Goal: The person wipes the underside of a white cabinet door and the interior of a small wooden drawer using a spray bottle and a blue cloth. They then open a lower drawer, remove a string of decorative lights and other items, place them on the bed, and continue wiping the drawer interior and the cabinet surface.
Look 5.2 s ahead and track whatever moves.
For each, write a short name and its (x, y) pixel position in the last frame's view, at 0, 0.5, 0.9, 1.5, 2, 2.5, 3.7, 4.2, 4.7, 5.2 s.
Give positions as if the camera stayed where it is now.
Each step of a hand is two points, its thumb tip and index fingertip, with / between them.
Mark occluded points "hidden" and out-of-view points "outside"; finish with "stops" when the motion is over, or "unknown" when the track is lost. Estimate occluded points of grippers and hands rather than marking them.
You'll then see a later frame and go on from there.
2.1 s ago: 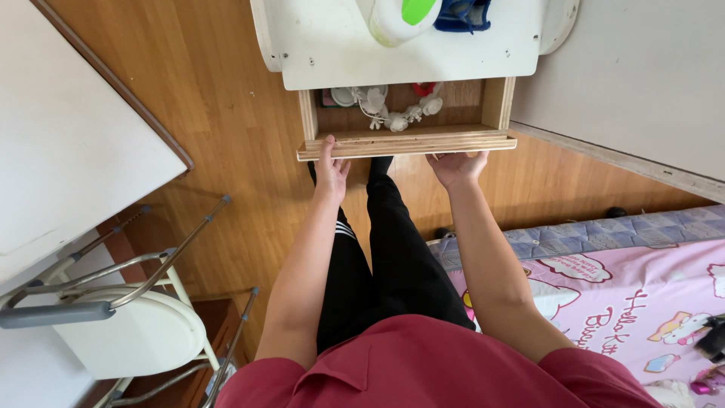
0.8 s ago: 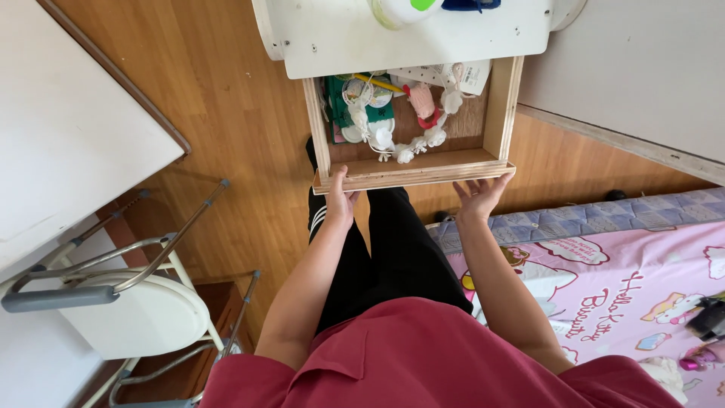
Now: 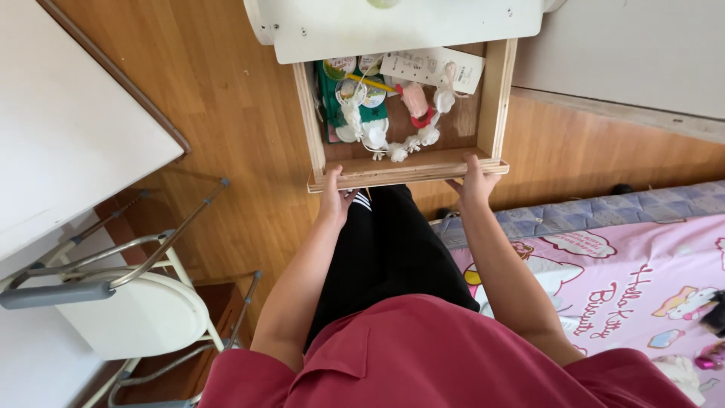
bundle of green badge cloth and white flower garland: (362, 108) (362, 108) (364, 110) (371, 111) (376, 126) (376, 126) (367, 129) (368, 139) (363, 180) (359, 180)
white printed card with pink and red trinket: (432, 73) (432, 73) (432, 73) (432, 73) (432, 73) (432, 73) (432, 73) (432, 73) (405, 87) (411, 112)
left hand: (341, 167)/(339, 168) (347, 159)/(331, 145) (361, 129)/(323, 120) (354, 119)/(353, 123) (385, 158)/(371, 146) (381, 136)/(354, 123) (384, 134)/(357, 120) (371, 149)/(355, 133) (362, 193)/(351, 172) (359, 195)/(348, 175)
right hand: (464, 152)/(496, 165) (430, 126)/(457, 114) (402, 118)/(426, 114) (403, 101)/(419, 111) (422, 129)/(430, 138) (412, 121)/(444, 109) (386, 153)/(391, 149) (444, 66)/(445, 72) (390, 89)/(422, 74) (397, 116)/(408, 91)

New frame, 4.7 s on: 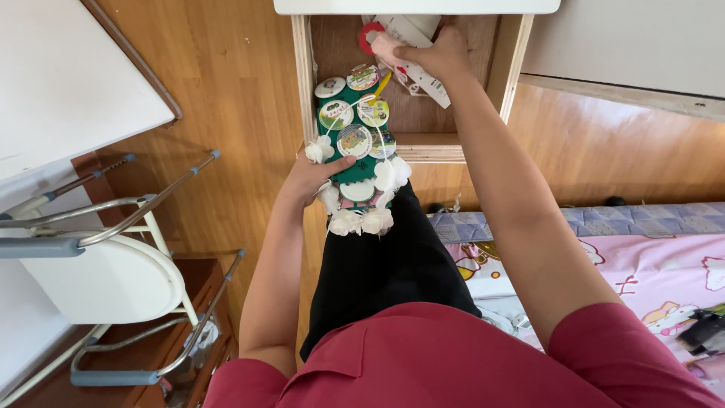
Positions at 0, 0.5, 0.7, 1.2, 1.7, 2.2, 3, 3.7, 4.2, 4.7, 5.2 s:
bundle of green badge cloth and white flower garland: (356, 145) (355, 145) (357, 145) (359, 143) (359, 141) (358, 140) (356, 144) (357, 144) (355, 143) (359, 140) (426, 178)
white printed card with pink and red trinket: (410, 59) (410, 86) (412, 95) (399, 90) (374, 150) (360, 147) (354, 153) (357, 151) (357, 152) (368, 150) (433, 213)
white paper with plastic strip: (393, 26) (393, 26) (393, 26) (393, 26) (393, 26) (393, 26) (354, 33) (371, 49) (388, 76) (398, 90) (551, 206)
left hand: (353, 158)/(344, 137) (350, 160)/(341, 140) (350, 159)/(340, 139) (354, 156)/(343, 138) (361, 153)/(345, 140) (338, 145)/(332, 136) (336, 156)/(328, 148) (334, 155)/(326, 144) (337, 159)/(333, 148) (366, 164)/(344, 145) (417, 237)/(403, 201)
right hand: (394, 53)/(430, 42) (399, 82)/(414, 58) (411, 89)/(421, 74) (375, 72)/(421, 49) (364, 133)/(375, 118) (379, 83)/(386, 76) (372, 48)/(371, 44) (373, 52)/(412, 48) (389, 76)/(406, 79) (374, 110)/(384, 116) (484, 182)/(488, 190)

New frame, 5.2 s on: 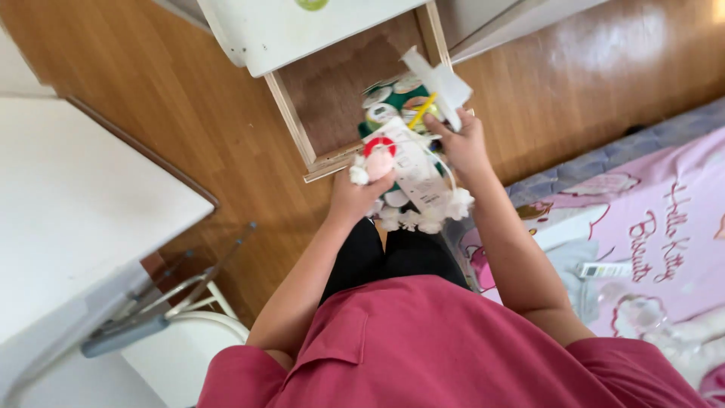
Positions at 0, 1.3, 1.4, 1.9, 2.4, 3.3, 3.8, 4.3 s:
bundle of green badge cloth and white flower garland: (406, 153) outside outside (617, 373) (595, 336) stops
white printed card with pink and red trinket: (412, 168) outside outside (617, 386) (594, 348) stops
white paper with plastic strip: (444, 86) outside outside outside (626, 394) (602, 371) stops
left hand: (395, 179)/(378, 160) outside outside outside/(664, 385) (631, 362)/(621, 331) (647, 397)/(646, 395) (632, 320)/(629, 316) (462, 189)/(463, 183)
right hand: (422, 114)/(431, 120) outside outside outside (643, 407)/(633, 407) (616, 393)/(611, 389) (620, 307)/(617, 297) (477, 196)/(472, 186)

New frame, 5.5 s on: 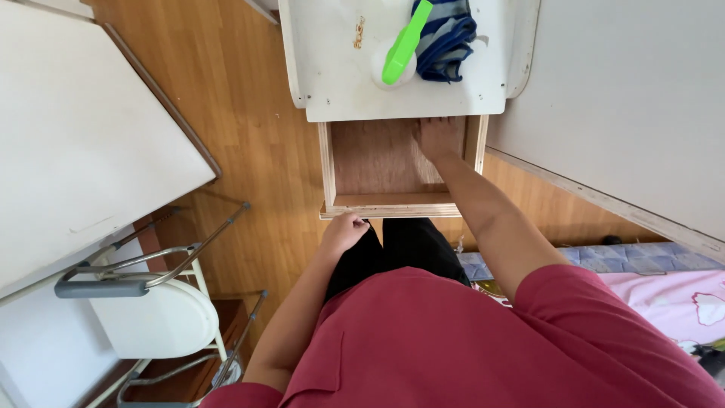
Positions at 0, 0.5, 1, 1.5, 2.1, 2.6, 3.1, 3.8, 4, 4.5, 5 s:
green pen: hidden (421, 122) (423, 171) (502, 304) outside hidden hidden hidden hidden hidden hidden
spray bottle with green trigger: (398, 59) (398, 59) (398, 59) (398, 59) (398, 59) (398, 59) (398, 59) (398, 59) (403, 64) (394, 90) (355, 146)
blue striped cloth: (445, 41) (445, 41) (445, 41) (445, 41) (445, 41) (445, 41) (445, 41) (445, 41) (449, 41) (470, 33) (490, 8)
left hand: (369, 226)/(365, 226) (374, 219)/(369, 217) (400, 211)/(398, 203) (476, 322)/(480, 317) outside outside outside/(569, 403) (384, 182)/(370, 158) (415, 127)/(378, 63) (412, 78)/(400, 85) (360, 106)/(344, 116)
right hand: (412, 125)/(422, 119) (423, 122)/(433, 128) (424, 168)/(422, 167) (510, 310)/(505, 303) outside outside (586, 405)/(586, 392) (442, 167)/(443, 154) (471, 82)/(468, 43) (451, 55)/(464, 21) (464, 6)/outside

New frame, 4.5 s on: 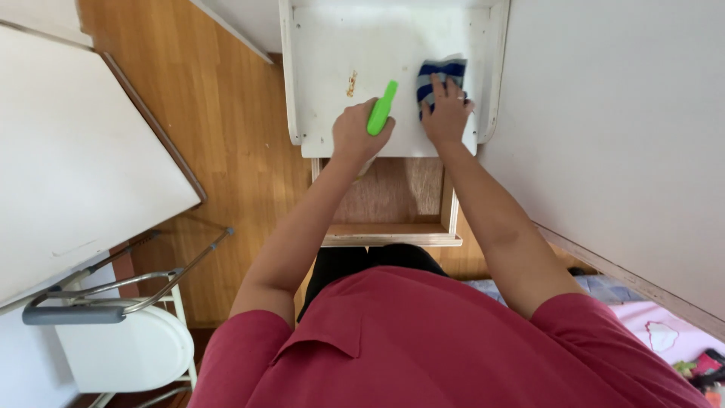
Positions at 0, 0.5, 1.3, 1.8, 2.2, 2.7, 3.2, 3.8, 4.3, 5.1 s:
wooden drawer: (390, 199) (390, 199) (390, 199) (390, 199) (390, 199) (384, 196) (387, 195) (387, 183) (410, 151) hidden
spray bottle with green trigger: (375, 127) (338, 174) (321, 190) (342, 168) (310, 191) (317, 114) (328, 105) (327, 111) (325, 132) (337, 154)
blue striped cloth: (441, 84) (457, 65) (358, 24) (455, 28) (468, 74) (468, 74) (468, 74) (468, 74) (468, 74) (462, 25)
left hand: (390, 119)/(380, 125) (345, 140)/(330, 147) (315, 163)/(312, 151) (337, 133)/(319, 139) (311, 153)/(300, 158) (325, 79)/(325, 77) (349, 72)/(335, 85) (342, 71)/(335, 80) (339, 94)/(333, 75) (334, 126)/(323, 134)
right hand: (424, 101)/(434, 75) (435, 63)/(459, 46) (341, 44)/(346, 10) (439, 37)/(444, 13) (415, 95)/(424, 86) (444, 215)/(450, 222) (439, 221)/(446, 225) (403, 220)/(410, 220) (405, 161)/(411, 139) (440, 40)/(460, 16)

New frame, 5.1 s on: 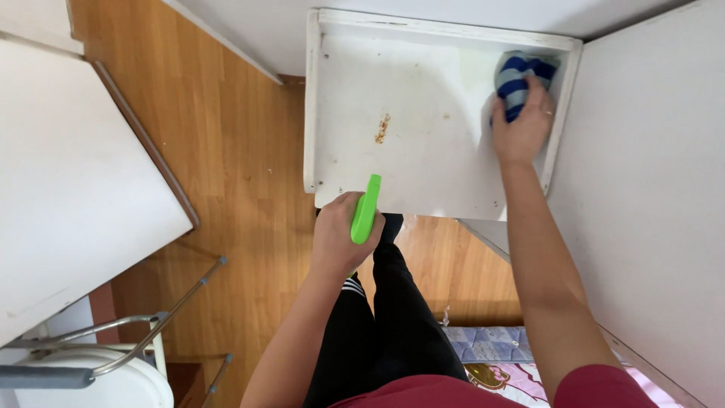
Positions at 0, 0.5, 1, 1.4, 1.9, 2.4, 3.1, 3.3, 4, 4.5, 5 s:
spray bottle with green trigger: (362, 221) (340, 240) (332, 242) (321, 263) (311, 266) (345, 256) (327, 258) (326, 257) (339, 254) (325, 255) (303, 255)
blue striped cloth: (523, 82) (348, 69) (526, 85) (344, 148) (360, 148) (505, 182) (457, 132) (521, 141) (513, 93) (513, 167) (342, 79)
left hand: (374, 214)/(359, 225) (351, 228)/(335, 236) (345, 233)/(328, 238) (331, 257)/(325, 257) (322, 258)/(314, 258) (358, 252)/(350, 249) (338, 250)/(329, 252) (339, 252)/(337, 242) (353, 249)/(338, 251) (335, 257)/(329, 253) (315, 256)/(299, 255)
right hand: (499, 100)/(530, 75) (346, 104)/(332, 69) (511, 100)/(523, 79) (339, 178)/(326, 157) (352, 178)/(342, 156) (489, 198)/(497, 181) (454, 157)/(449, 136) (502, 165)/(513, 141) (514, 103)/(527, 75) (494, 179)/(509, 162) (343, 112)/(338, 79)

